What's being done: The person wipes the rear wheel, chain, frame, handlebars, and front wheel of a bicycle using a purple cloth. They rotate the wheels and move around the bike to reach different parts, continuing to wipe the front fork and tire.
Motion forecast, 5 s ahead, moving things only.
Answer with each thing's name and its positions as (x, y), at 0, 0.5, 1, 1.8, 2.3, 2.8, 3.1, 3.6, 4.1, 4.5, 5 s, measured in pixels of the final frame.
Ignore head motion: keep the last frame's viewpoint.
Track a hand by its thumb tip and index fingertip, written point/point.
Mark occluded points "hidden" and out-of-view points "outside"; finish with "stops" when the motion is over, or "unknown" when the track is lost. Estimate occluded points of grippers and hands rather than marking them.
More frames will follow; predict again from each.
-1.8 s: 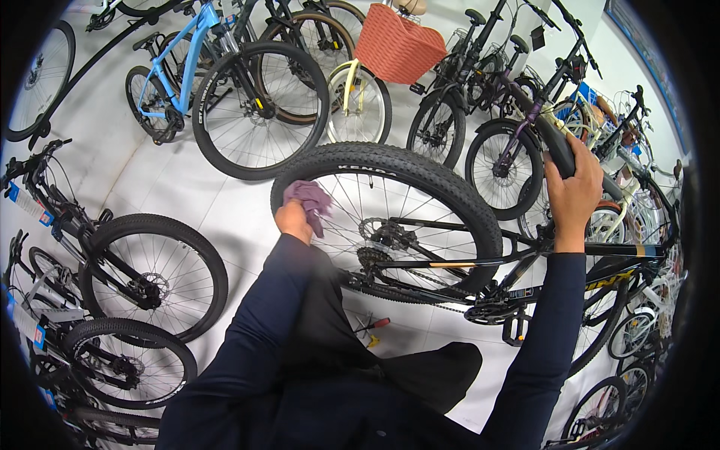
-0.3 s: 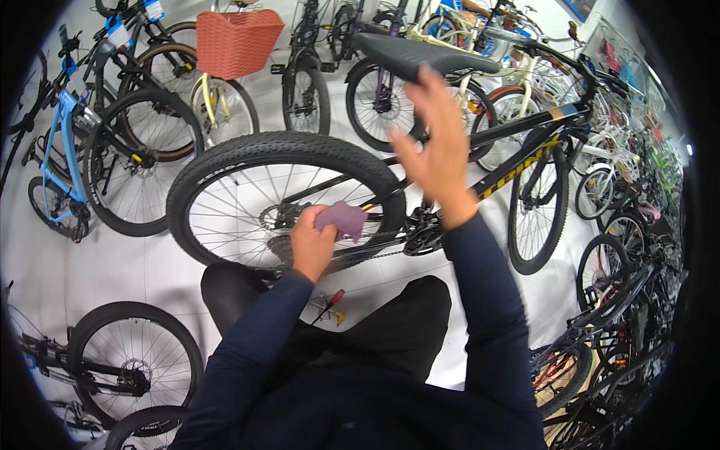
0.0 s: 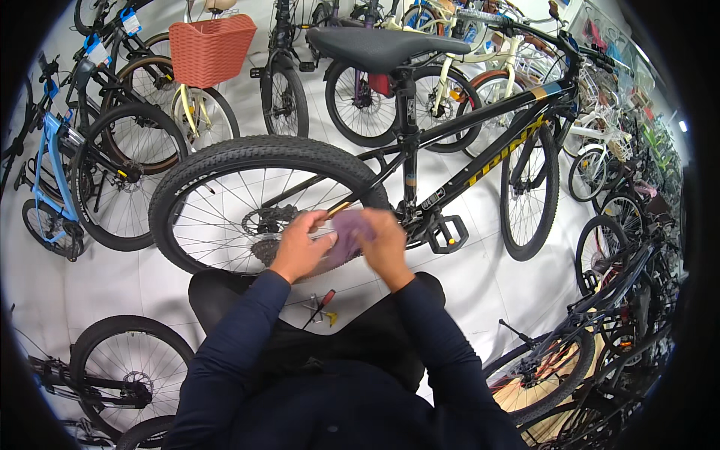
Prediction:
purple cloth: (349, 233) (320, 219) (398, 167) (382, 203) (414, 187) (434, 202) (362, 245) (420, 221) (385, 265) (368, 242) (421, 236)
left hand: (327, 234)/(324, 217) (318, 231)/(307, 231) (320, 231)/(308, 234) (317, 232)/(305, 232) stops
right hand: (355, 232)/(361, 210) (324, 249)/(312, 240) (387, 202)/(378, 190) (399, 190)/(392, 182) (436, 177)/(427, 168) (445, 201)/(449, 198) (361, 260)/(365, 255) (435, 218)/(435, 213) (400, 248)/(395, 248) (352, 257)/(350, 248) (450, 234)/(448, 229)

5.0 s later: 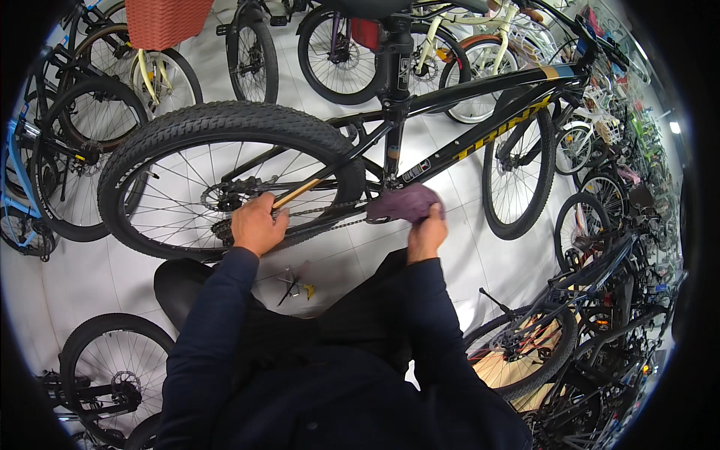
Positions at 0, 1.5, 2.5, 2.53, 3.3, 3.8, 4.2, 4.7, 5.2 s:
purple cloth: (403, 205) (354, 225) (346, 246) (345, 244) (349, 219) (354, 213) (350, 232) (418, 200) (372, 220)
right hand: (435, 203)/(432, 197) (367, 208)/(373, 204) (360, 217)/(368, 208) (361, 216)/(369, 207) (354, 209)/(362, 211) (362, 218)/(364, 220) (347, 238)/(350, 230) (437, 181)/(434, 182) (377, 214)/(381, 209)

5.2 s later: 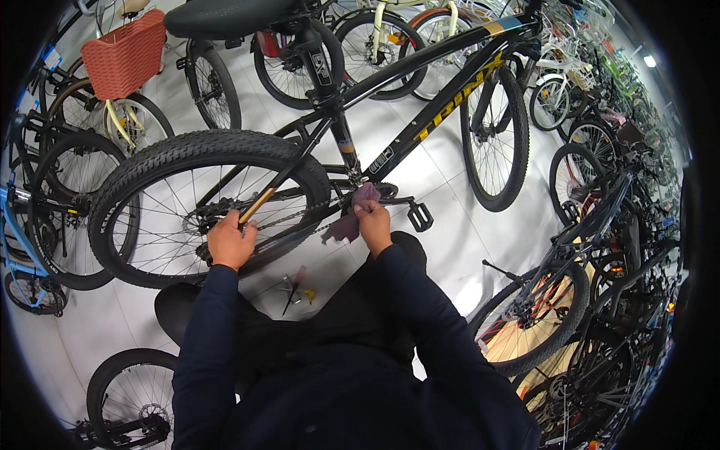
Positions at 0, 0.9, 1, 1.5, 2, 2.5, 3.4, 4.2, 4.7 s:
purple cloth: (353, 215) (359, 218) (347, 223) (402, 210) (370, 209) (366, 208) (357, 208) (362, 220) (357, 218)
right hand: (356, 208)/(360, 202) (362, 218)/(361, 214) (350, 218)/(347, 214) (410, 200)/(405, 198) (365, 196)/(362, 193) (375, 187)/(367, 189) (372, 191)/(365, 192) (378, 204)/(372, 201) (370, 210)/(366, 204)

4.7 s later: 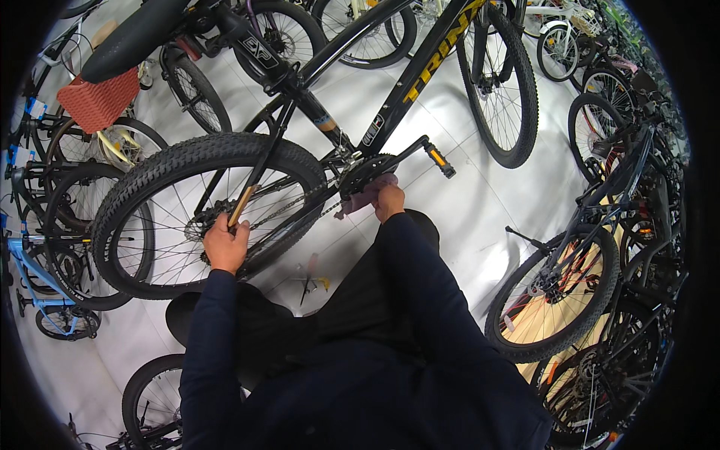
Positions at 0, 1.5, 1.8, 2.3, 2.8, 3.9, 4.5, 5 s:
purple cloth: (364, 196) (353, 208) (344, 217) (346, 207) (357, 207) (390, 189) (407, 129) (363, 142)
right hand: (377, 186)/(372, 180) (356, 191)/(350, 189) (349, 202)/(350, 201) (347, 197)/(347, 201) (374, 182)/(369, 180) (382, 170)/(383, 163) (395, 147)/(394, 144) (366, 156)/(371, 156)

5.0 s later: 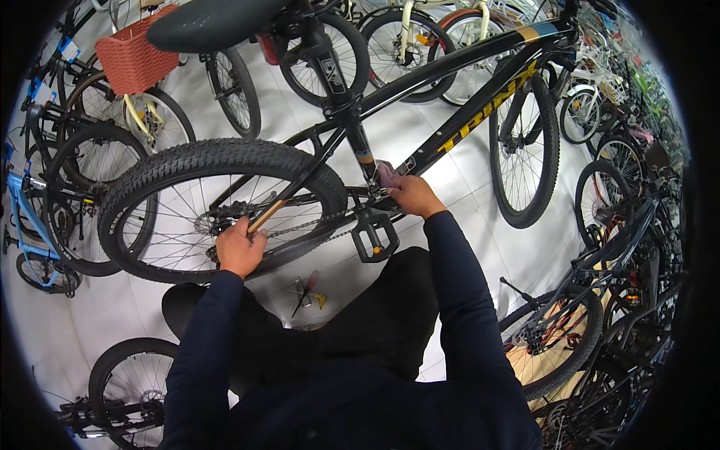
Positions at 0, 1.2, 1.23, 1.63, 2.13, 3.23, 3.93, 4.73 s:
purple cloth: (388, 175) (425, 62) (425, 62) (308, 96) (247, 138) (348, 253) (310, 235) (323, 244)
black Trinx mountain bike: (361, 150) (350, 134) (349, 137) (293, 180) (288, 190) (277, 202) (289, 197) (299, 189)
left hand: (263, 231)/(250, 233) (256, 222)/(245, 227) (251, 220)/(240, 224) (197, 214)/(189, 213) (193, 215)/(176, 205) (288, 232)/(287, 229) (271, 235)/(280, 226) (275, 233)/(290, 220)
right hand: (389, 190)/(393, 190) outside outside outside (235, 139)/(229, 87) (348, 255)/(350, 249) (308, 240)/(305, 234) (315, 224)/(327, 224)

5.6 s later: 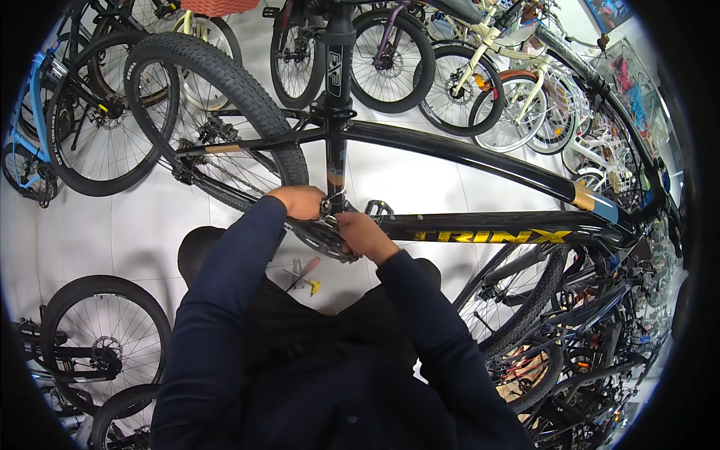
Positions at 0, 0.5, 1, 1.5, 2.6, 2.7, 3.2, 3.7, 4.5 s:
purple cloth: (344, 233) (338, 222) (346, 234) (336, 231) (320, 236) (322, 234) (322, 233) (336, 240) (331, 232)
black Trinx mountain bike: (340, 174) (337, 174) (333, 175) (318, 171) (310, 175) (311, 173) stops
left hand: (314, 214)/(317, 210) (311, 219)/(314, 209) (311, 212)/(309, 210) (300, 209)/(304, 204) (287, 213)/(286, 210) (289, 214)/(287, 212) (279, 216)/(268, 201) (257, 229)/(249, 204) (265, 235)/(248, 212)
right hand: (345, 233)/(339, 235) (338, 232)/(332, 230) (358, 248)/(356, 241) (350, 240)/(347, 240) (341, 252)/(348, 255) (339, 246)/(341, 250) (336, 241)/(330, 239) (350, 248)/(358, 251) (339, 237)/(335, 236)

